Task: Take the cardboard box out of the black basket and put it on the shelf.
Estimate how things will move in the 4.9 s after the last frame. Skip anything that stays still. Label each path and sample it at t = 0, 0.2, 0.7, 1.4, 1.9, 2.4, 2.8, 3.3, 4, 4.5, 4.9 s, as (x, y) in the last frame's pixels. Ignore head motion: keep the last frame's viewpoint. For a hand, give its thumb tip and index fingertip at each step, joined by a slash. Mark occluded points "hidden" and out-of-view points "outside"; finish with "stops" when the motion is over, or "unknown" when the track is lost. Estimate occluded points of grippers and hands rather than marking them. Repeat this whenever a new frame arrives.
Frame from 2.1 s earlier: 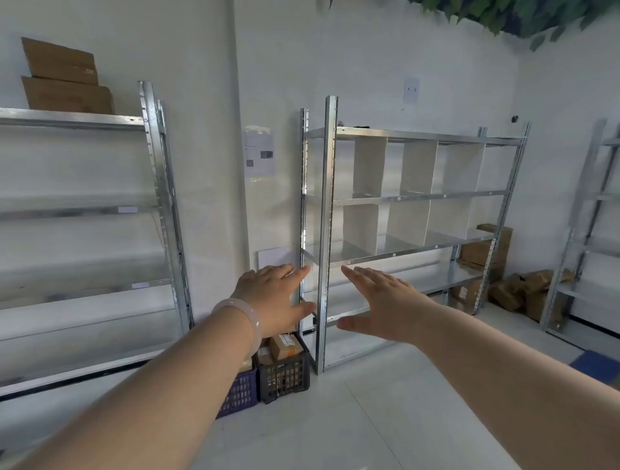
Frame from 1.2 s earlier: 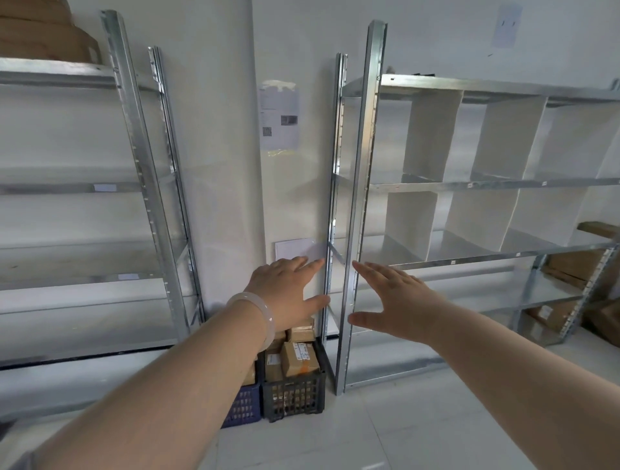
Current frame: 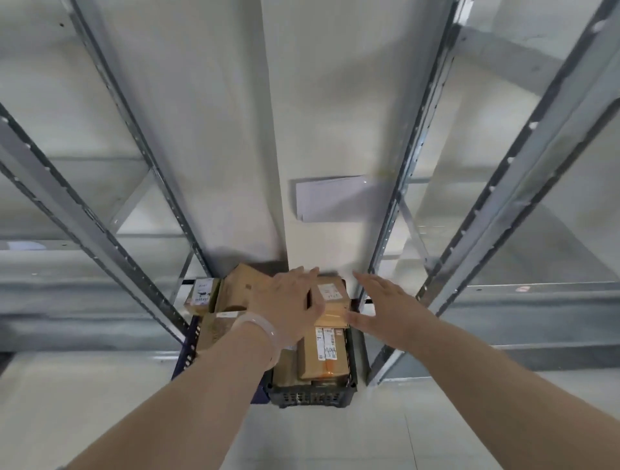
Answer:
worn cardboard box marked 7786: (331, 300) (331, 300) (331, 300) (329, 304) (324, 265) (310, 191) (295, 186) (332, 146) (380, 87) (389, 100) (565, 52)
left hand: (326, 295)/(317, 262) (308, 295)/(303, 270) (302, 307)/(299, 291) (313, 293)/(312, 290) (304, 242)/(305, 240) (266, 173)/(249, 168) (240, 171)/(235, 163) (219, 86)/(215, 111) (281, 88)/(261, 100) (341, 13)/outside outside
right hand: (341, 312)/(354, 264) (333, 311)/(344, 277) (324, 325)/(334, 309) (340, 297)/(344, 295) (343, 240)/(344, 239) (323, 163)/(327, 168) (279, 163)/(336, 164) (359, 146)/(390, 129) (437, 39)/(496, 55) outside outside

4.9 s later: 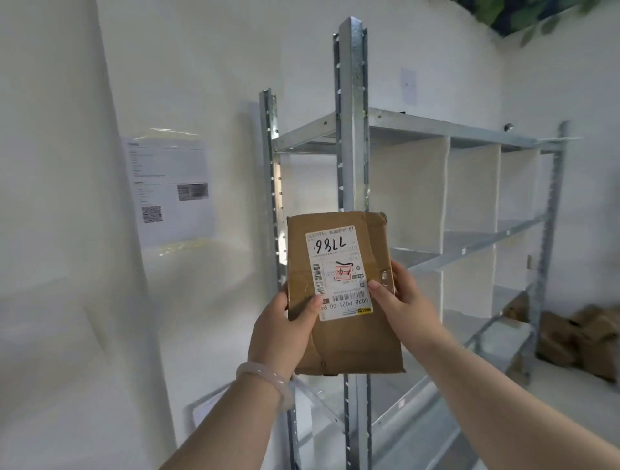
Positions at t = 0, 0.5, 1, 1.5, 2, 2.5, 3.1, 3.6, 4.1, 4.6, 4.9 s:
worn cardboard box marked 7786: (343, 293) (554, 290) outside outside outside outside outside outside outside (601, 192) (573, 190)
left hand: (318, 292)/(310, 286) (522, 286)/(505, 279) outside outside outside outside outside outside (618, 203)/(618, 199) (594, 197)/(592, 190) (565, 200)/(559, 189)
right hand: (369, 277)/(377, 254) (598, 277)/(590, 255) outside outside outside outside outside outside outside (608, 196)/(605, 193) (577, 197)/(574, 191)

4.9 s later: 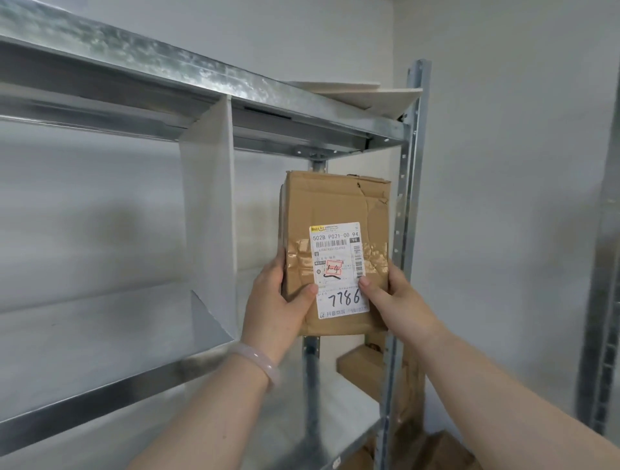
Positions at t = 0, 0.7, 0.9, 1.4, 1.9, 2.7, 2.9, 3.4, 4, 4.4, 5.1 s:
worn cardboard box marked 7786: (336, 254) (299, 255) (295, 253) (280, 249) (293, 244) (257, 295) hidden hidden hidden hidden hidden
left hand: (314, 285)/(302, 245) (291, 293)/(264, 255) (284, 293)/(256, 258) (270, 285)/(241, 256) (285, 275)/(240, 242) outside unknown
right hand: (358, 275)/(368, 253) (312, 275)/(312, 259) (306, 276)/(308, 255) (289, 268)/(291, 252) (297, 268)/(314, 233) (112, 408)/(110, 346) unknown

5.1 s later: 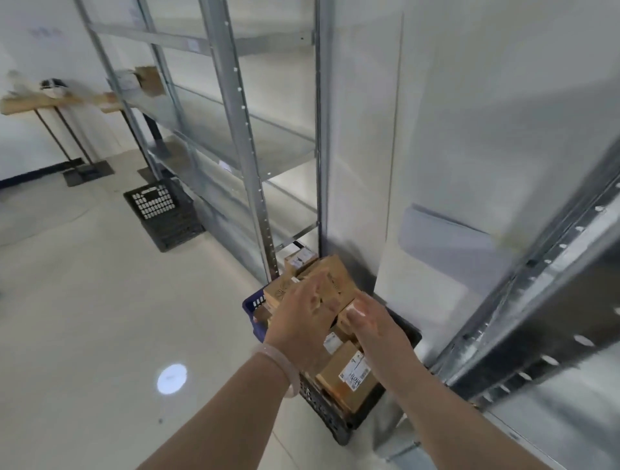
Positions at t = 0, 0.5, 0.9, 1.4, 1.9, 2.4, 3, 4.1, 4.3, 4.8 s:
small cardboard box marked 0563: (334, 340) (334, 340) (334, 340) (334, 340) (367, 321) (378, 256) (364, 90) hidden hidden hidden
left hand: (335, 293)/(330, 270) (333, 233)/(334, 220) (345, 243)/(351, 239) (358, 301)/(361, 294) (357, 298)/(357, 286) (364, 233)/(367, 219) (349, 93)/(346, 30) unknown
right hand: (346, 306)/(345, 288) (369, 252)/(380, 245) (361, 261)/(376, 259) (365, 309)/(378, 311) (367, 312)/(377, 315) (381, 251)/(391, 247) (383, 98)/(414, 51) unknown

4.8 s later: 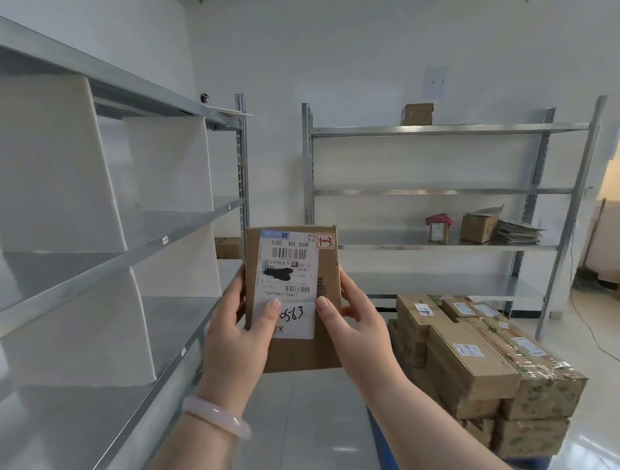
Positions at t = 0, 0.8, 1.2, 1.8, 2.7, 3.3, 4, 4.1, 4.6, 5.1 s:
small cardboard box marked 0563: (293, 298) (269, 214) (214, 197) (161, 194) (123, 205) (157, 191) hidden hidden hidden hidden
left hand: (279, 297)/(254, 262) (258, 218)/(240, 199) (203, 200)/(185, 182) (153, 200)/(130, 183) (117, 216)/(100, 197) (151, 206)/(131, 187) (136, 335)/(107, 327) (131, 398)/(87, 408) unknown
right hand: (319, 297)/(337, 260) (278, 214)/(282, 197) (221, 196)/(223, 183) (166, 195)/(162, 180) (133, 212)/(123, 195) (158, 200)/(158, 178) (172, 333)/(138, 313) (169, 389)/(132, 370) outside unknown

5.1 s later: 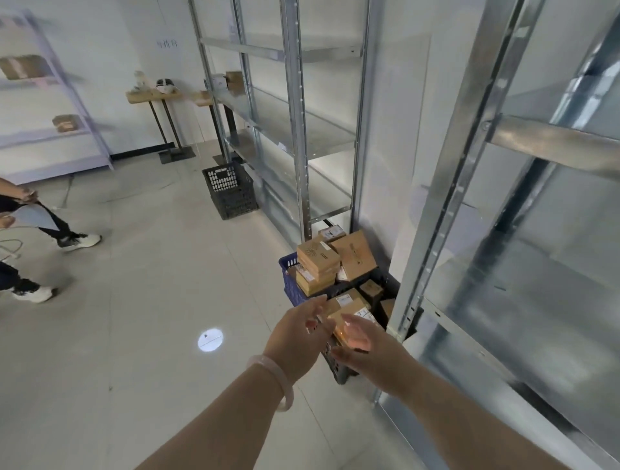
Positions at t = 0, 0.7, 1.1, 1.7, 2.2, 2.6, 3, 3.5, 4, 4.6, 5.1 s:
orange-taped cardboard box marked 4044: (355, 321) (355, 321) (355, 321) (355, 321) (352, 315) (365, 251) (376, 132) outside outside (321, 5) hidden
left hand: (332, 317)/(329, 293) (319, 223)/(324, 219) (343, 236)/(348, 232) (352, 285)/(356, 280) (349, 304)/(353, 294) (360, 242)/(366, 232) (370, 127)/(376, 110) outside outside outside unknown
right hand: (325, 349)/(339, 311) (314, 245)/(327, 236) (345, 263)/(360, 264) (359, 312)/(369, 320) (359, 319)/(369, 331) (375, 260)/(385, 260) (388, 142)/(402, 129) outside outside unknown

